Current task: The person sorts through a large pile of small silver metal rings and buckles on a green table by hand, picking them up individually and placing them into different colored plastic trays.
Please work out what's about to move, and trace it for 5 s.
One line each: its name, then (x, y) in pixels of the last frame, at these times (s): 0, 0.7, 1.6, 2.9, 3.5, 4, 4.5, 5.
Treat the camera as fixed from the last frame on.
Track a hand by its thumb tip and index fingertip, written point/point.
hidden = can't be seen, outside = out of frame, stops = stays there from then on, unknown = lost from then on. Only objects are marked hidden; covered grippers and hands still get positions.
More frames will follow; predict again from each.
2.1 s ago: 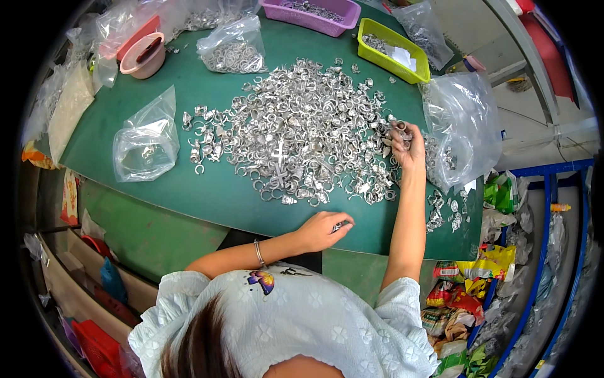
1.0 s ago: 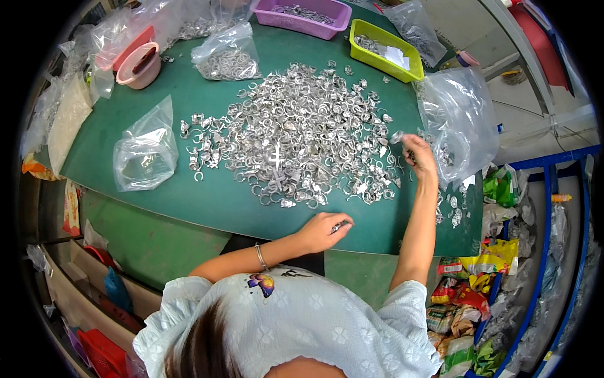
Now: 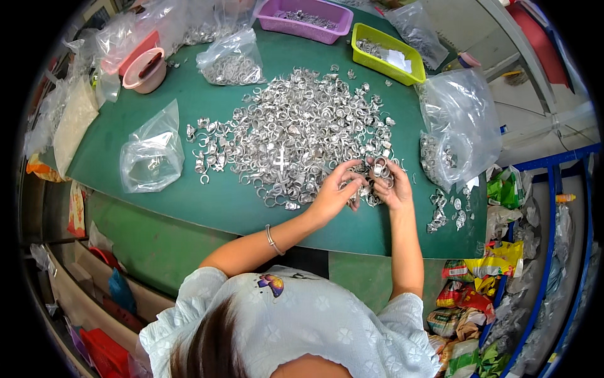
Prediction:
small bunch of silver rings: (351, 191) (364, 216) (357, 211) (361, 218) stops
handful of silver rings: hidden hidden (408, 136) (402, 131) (395, 143) (395, 146) (398, 147) (394, 143)
left hand: (360, 184)/(361, 168) (374, 218)/(379, 216) (370, 213)/(375, 210) (368, 222)/(375, 218) stops
right hand: (389, 159)/(380, 159) (446, 147)/(451, 145) (400, 136)/(404, 128) (409, 127)/(404, 127) (401, 140)/(394, 135) (403, 137)/(393, 135) (418, 142)/(406, 132) (408, 141)/(412, 133)

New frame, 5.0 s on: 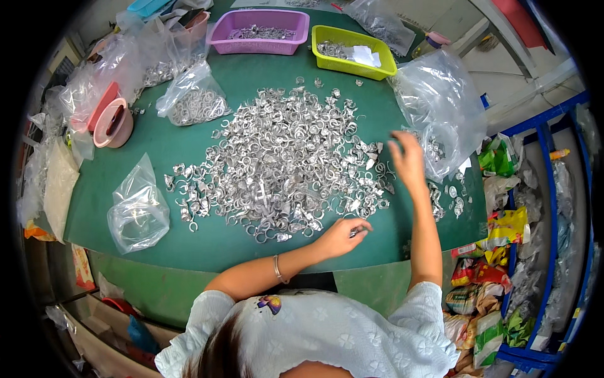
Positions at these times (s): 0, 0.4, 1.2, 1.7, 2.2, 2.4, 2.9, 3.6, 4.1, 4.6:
handful of silver rings: (380, 149) (377, 146) (340, 187) (348, 173) (357, 159) (344, 158) (362, 151) (330, 149) (368, 124) (364, 100)
right hand: (394, 143)/(396, 134) (372, 140)/(373, 131) (344, 184)/(344, 183) (321, 174)/(320, 157) (362, 149)/(348, 150) (331, 157)/(330, 151) (361, 136)/(352, 135) (318, 151)/(328, 141) (363, 104)/(355, 104) (358, 87)/(357, 91)

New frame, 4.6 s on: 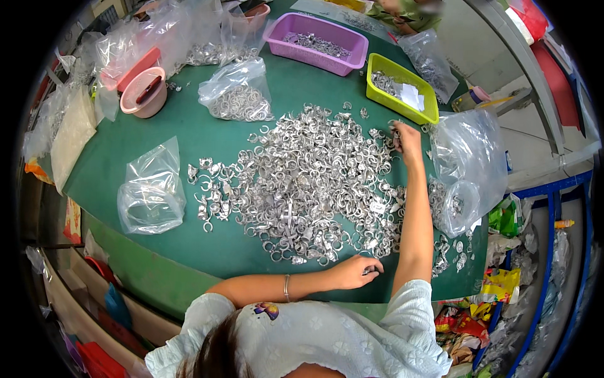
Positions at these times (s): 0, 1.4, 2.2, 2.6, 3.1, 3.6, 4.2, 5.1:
small bunch of silver rings: (370, 269) (371, 269) (371, 269) (370, 268) (375, 268) (375, 267) (355, 235) (354, 236)
handful of silver rings: (396, 138) (398, 137) (387, 142) (388, 164) (387, 169) (381, 177) (372, 203) (381, 232)
left hand: (376, 274)/(380, 270) (376, 275)/(381, 270) (376, 275)/(380, 270) (376, 274)/(380, 270) (378, 275)/(382, 270) (380, 273)/(384, 269) (368, 236)/(360, 210) (367, 235)/(369, 221)
right hand: (394, 124)/(392, 127) (399, 119)/(395, 117) (381, 126)/(380, 130) (387, 151)/(380, 142) (377, 167)/(382, 159) (376, 170)/(374, 167) (369, 183)/(364, 188) (376, 227)/(375, 222)

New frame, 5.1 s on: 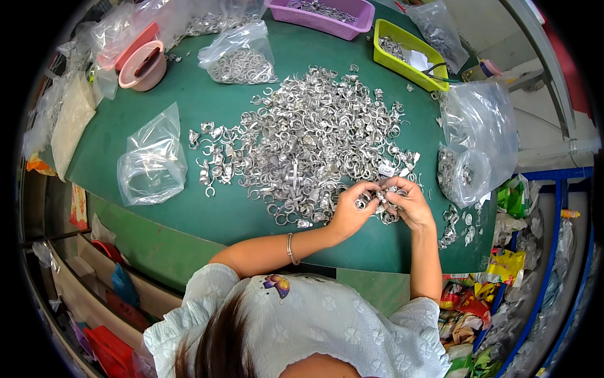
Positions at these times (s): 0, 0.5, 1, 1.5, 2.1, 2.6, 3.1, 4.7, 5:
black-handled pliers: (433, 72) (433, 72) (433, 72) (433, 72) (433, 72) (434, 72) (433, 69) (485, 232) (485, 232)
small bunch of silver rings: (363, 200) (363, 201) (360, 199) (360, 193) (362, 199) (372, 218) (373, 219) (375, 223) (373, 223)
handful of silver rings: (391, 197) (394, 194) (396, 203) (404, 206) (472, 178) hidden hidden hidden hidden
left hand: (377, 200)/(378, 185) (378, 202)/(375, 181) (376, 199)/(376, 188) (369, 191)/(368, 171) (368, 196)/(371, 184) (379, 219)/(385, 213) (379, 221)/(385, 213) (379, 223)/(384, 219) (378, 226)/(383, 222)
right hand: (386, 192)/(385, 187) (381, 193)/(384, 190) (391, 195)/(387, 194) (401, 193)/(395, 191) (471, 170)/(477, 168) (446, 83)/(446, 76) (448, 71)/(448, 74) (441, 127)/(443, 120) (428, 114)/(429, 112)

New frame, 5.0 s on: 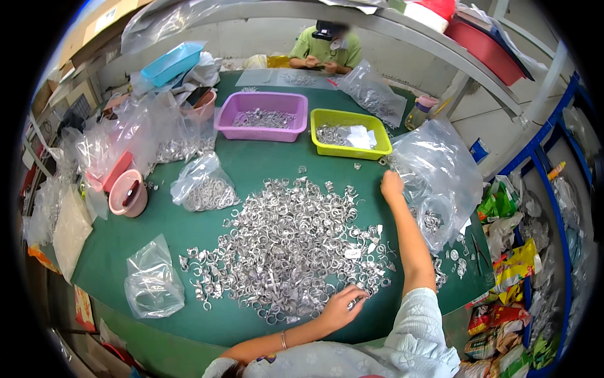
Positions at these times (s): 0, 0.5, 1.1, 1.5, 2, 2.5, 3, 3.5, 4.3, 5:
small bunch of silver rings: (354, 302) (358, 304) (359, 302) (356, 293) (318, 286) (359, 306) (436, 267) stops
few silver rings: hidden (380, 181) (360, 166) (374, 219) (370, 262) (361, 306) hidden hidden hidden hidden
left hand: (363, 301)/(367, 297) (368, 302)/(371, 298) (371, 299)/(373, 295) (365, 289)/(369, 284) (313, 272)/(332, 264) (347, 282)/(365, 284) (333, 293)/(336, 277) (307, 294)/(307, 272) (330, 306)/(339, 293) (314, 304)/(318, 287)
right hand: (386, 180)/(386, 177) (379, 177)/(380, 168) (357, 170)/(362, 163) (368, 220)/(366, 217) (367, 262)/(365, 253) (350, 304)/(357, 293) (422, 265)/(433, 258) (330, 293)/(337, 275) (385, 272)/(381, 262) (344, 278)/(343, 263)

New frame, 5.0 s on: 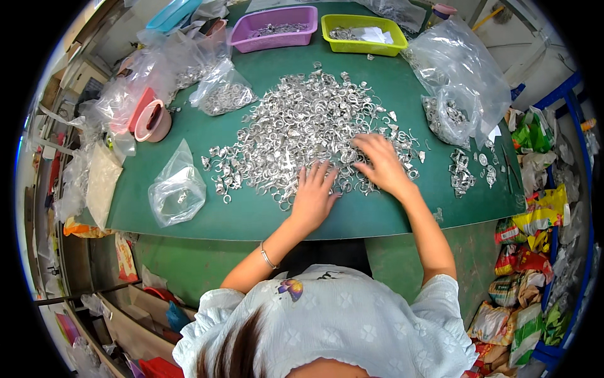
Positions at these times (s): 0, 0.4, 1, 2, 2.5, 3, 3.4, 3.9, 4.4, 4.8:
left hand: (332, 192)/(335, 171) (329, 189)/(333, 173) (352, 166)/(350, 142) (334, 171)/(337, 155) (326, 157)/(323, 141) (327, 169)/(332, 151) (315, 149)/(309, 131) (317, 149)/(309, 129) unknown
right hand: (362, 162)/(359, 145) (373, 147)/(381, 131) (366, 160)/(360, 148) (368, 149)/(365, 139) (366, 131)/(357, 122) (348, 120)/(341, 117) (332, 115)/(339, 114) (330, 102)/(336, 97) (330, 82)/(332, 75) (343, 95)/(338, 93)

